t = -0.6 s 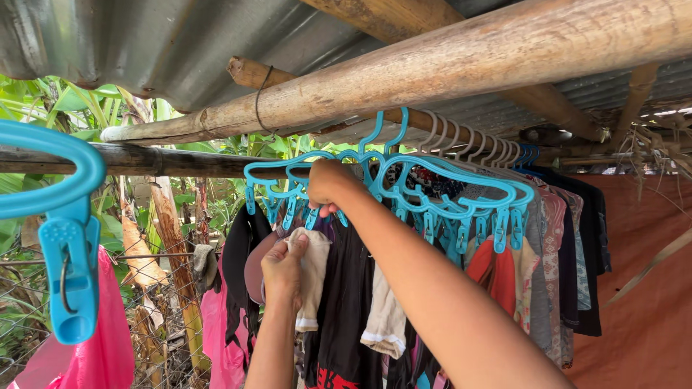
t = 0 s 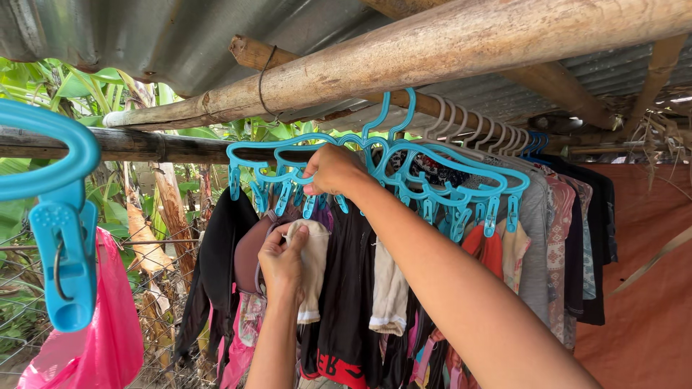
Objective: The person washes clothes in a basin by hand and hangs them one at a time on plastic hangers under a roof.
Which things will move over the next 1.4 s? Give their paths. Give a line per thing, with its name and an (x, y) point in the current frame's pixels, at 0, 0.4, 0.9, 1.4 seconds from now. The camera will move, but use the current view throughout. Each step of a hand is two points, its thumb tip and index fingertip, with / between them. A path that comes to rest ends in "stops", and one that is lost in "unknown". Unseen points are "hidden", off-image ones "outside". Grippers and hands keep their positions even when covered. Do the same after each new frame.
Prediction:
beige sock with white cuff: (310, 269) (313, 259) (337, 264) hidden
blue plastic clip hanger: (351, 159) (354, 160) (376, 183) hidden
left hand: (303, 227)/(301, 227) (302, 216)/(302, 212) outside/(357, 368) outside
right hand: (307, 195)/(308, 178) (308, 199)/(306, 176) (400, 386)/(393, 360) outside

